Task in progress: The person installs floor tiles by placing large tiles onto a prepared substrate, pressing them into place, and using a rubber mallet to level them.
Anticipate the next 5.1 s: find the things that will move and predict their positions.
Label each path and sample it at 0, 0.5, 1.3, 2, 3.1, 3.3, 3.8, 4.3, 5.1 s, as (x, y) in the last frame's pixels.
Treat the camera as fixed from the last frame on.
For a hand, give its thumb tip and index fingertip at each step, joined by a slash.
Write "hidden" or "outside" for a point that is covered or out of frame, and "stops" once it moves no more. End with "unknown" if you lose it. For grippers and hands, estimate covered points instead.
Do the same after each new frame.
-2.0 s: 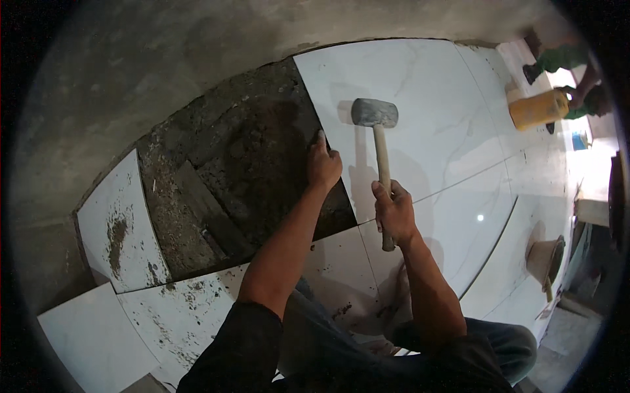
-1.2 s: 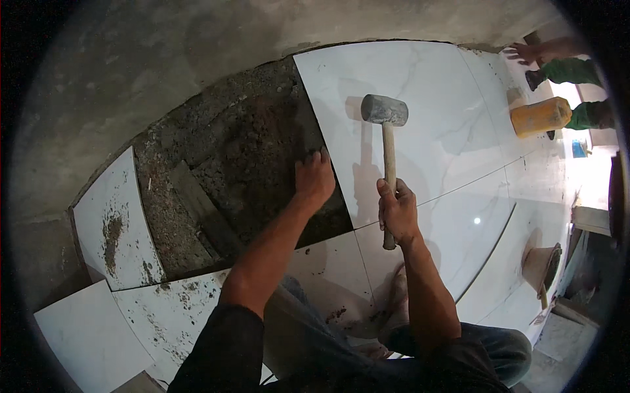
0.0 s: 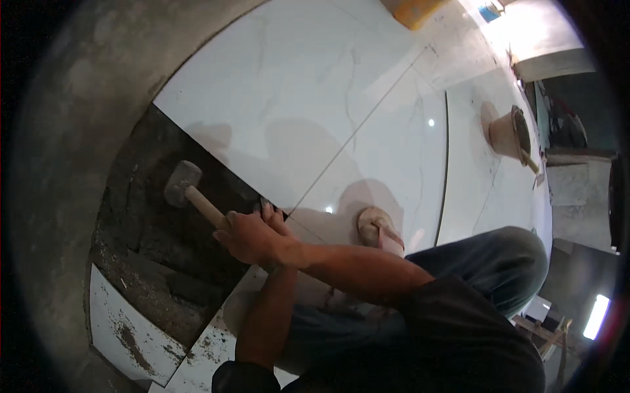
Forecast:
rubber mallet with wooden handle: (201, 202) (215, 195) (198, 208) (190, 214) (182, 211) (210, 198) (201, 198) (422, 136) (420, 157)
left hand: (271, 211)/(253, 208) (273, 214)/(255, 206) (279, 218)/(259, 206) (280, 214)/(260, 205) (281, 213)/(262, 204) (277, 212)/(261, 206) (275, 210)/(257, 205) (236, 198)/(218, 210) (219, 194)/(205, 204)
right hand: (220, 237)/(237, 231) (217, 240)/(229, 234) (209, 247)/(220, 243) (209, 243)/(220, 241) (204, 244)/(213, 240) (213, 238)/(221, 232) (224, 233)/(231, 219) (409, 152)/(412, 163) (272, 276)/(261, 254)

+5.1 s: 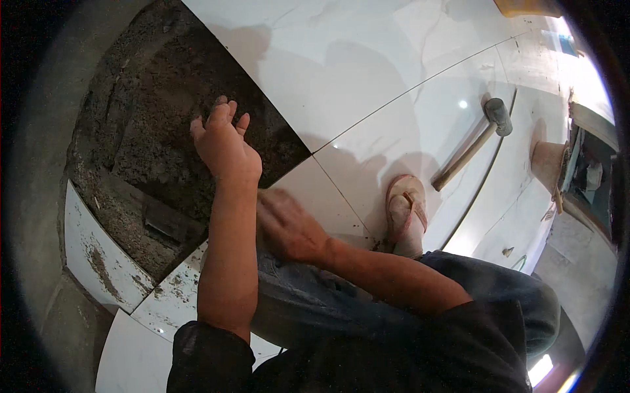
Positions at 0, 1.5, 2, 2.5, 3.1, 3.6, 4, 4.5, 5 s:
rubber mallet with wooden handle: (482, 138) (482, 138) (482, 138) (481, 142) (506, 94) (149, 117) (127, 155) (143, 136) (165, 115)
left hand: (223, 106)/(202, 117) (216, 133)/(213, 133) (177, 203)/(144, 202) (224, 303)/(225, 283) (266, 133)/(238, 128) (300, 115)/(288, 100) (294, 125)/(290, 105) (293, 122)/(295, 105) (293, 118)/(296, 106)
right hand: (269, 225)/(262, 193) (468, 148)/(468, 130) (477, 125)/(483, 123) (474, 114)/(484, 120) (476, 91)/(471, 86) (224, 61)/(246, 38) (196, 86)/(199, 60) (205, 81)/(201, 59) (201, 85)/(207, 62)

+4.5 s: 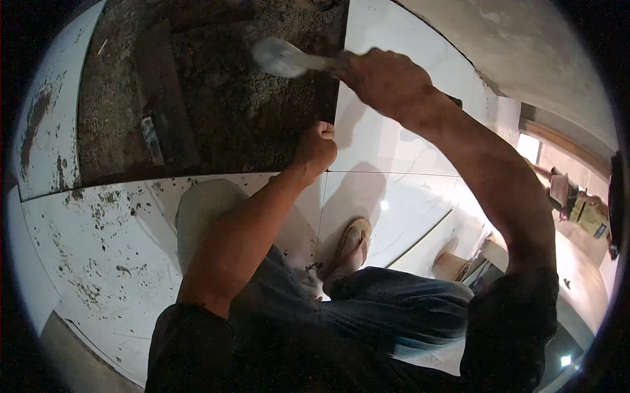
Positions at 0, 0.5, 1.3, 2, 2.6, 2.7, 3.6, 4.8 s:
rubber mallet with wooden handle: (315, 63) (343, 75) (306, 75) (406, 211) (411, 201) (406, 211) (419, 226) (419, 226)
left hand: (329, 142)/(335, 132) (332, 139)/(336, 133) (331, 140)/(332, 137) (327, 166)/(307, 165) (321, 165)/(299, 165) (323, 167)/(303, 164) (369, 179)/(381, 152) (434, 183)/(444, 167)
right hand: (354, 81)/(361, 66) (353, 81)/(361, 72) (345, 96)/(353, 88) (400, 227)/(390, 236) (403, 217)/(389, 222) (395, 226)/(382, 231) (417, 166)/(436, 164) (459, 178)/(465, 184)

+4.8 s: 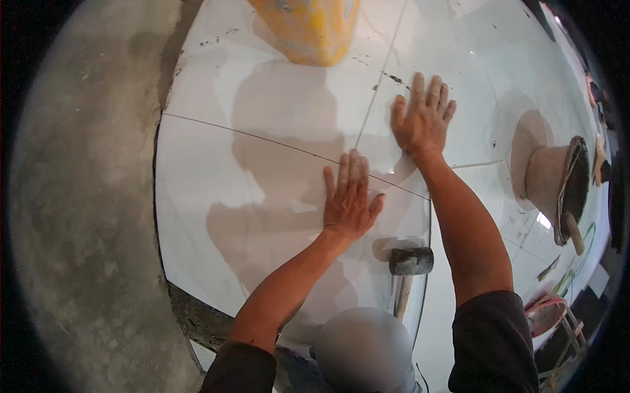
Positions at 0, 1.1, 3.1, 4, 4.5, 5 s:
rubber mallet with wooden handle: (407, 281) (407, 281) (287, 228) (309, 219) (402, 106) (401, 88)
right hand: (402, 99)/(423, 76) (407, 101)/(425, 76) (314, 250)/(326, 241) (329, 240)/(343, 235) (399, 139)/(411, 139) (406, 122)/(418, 113)

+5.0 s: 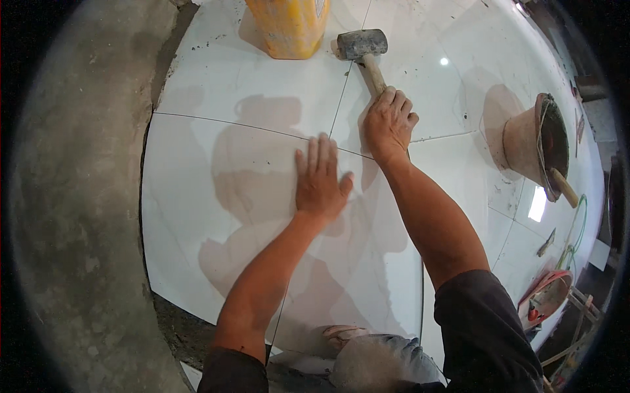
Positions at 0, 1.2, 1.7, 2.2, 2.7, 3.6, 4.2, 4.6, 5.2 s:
rubber mallet with wooden handle: (372, 68) (372, 69) (373, 69) (372, 69) (373, 69) (371, 70) (310, 227) (277, 220) (252, 210)
left hand: (352, 178)/(334, 144) (362, 189)/(346, 156) (351, 187)/(332, 157) (340, 176)/(317, 151) (348, 174)/(328, 146) (342, 177)/(325, 148) (311, 276)/(289, 256) (307, 285)/(290, 261) (306, 285)/(289, 261)
right hand: (381, 102)/(392, 92) (379, 104)/(390, 95) (380, 104)/(391, 93) (379, 104)/(391, 94) (379, 104)/(391, 95) (379, 101)/(389, 94) (333, 253)/(341, 239) (308, 249)/(323, 242) (302, 243)/(321, 236)

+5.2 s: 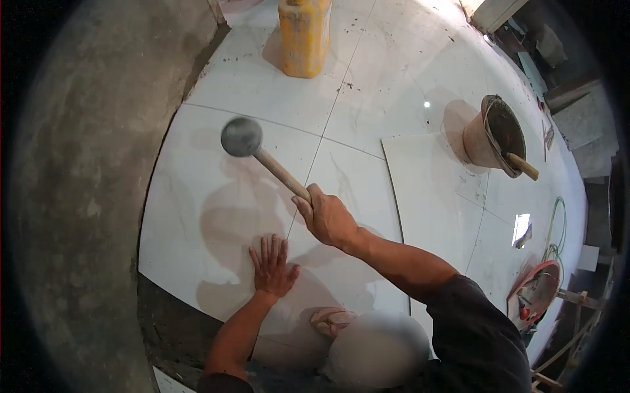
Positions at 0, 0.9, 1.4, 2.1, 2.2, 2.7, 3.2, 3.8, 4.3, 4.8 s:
rubber mallet with wooden handle: (268, 162) (281, 184) (275, 180) (281, 185) (280, 172) (352, 97) (354, 93) (356, 94) (352, 92) (206, 127)
right hand: (302, 201)/(316, 199) (296, 204)/(310, 202) (294, 200)/(307, 195) (308, 210)/(320, 208) (310, 208)/(322, 207) (362, 127)/(370, 131) (363, 126)/(372, 114) (366, 128)/(377, 115) (357, 124)/(364, 123) (236, 156)/(248, 155)

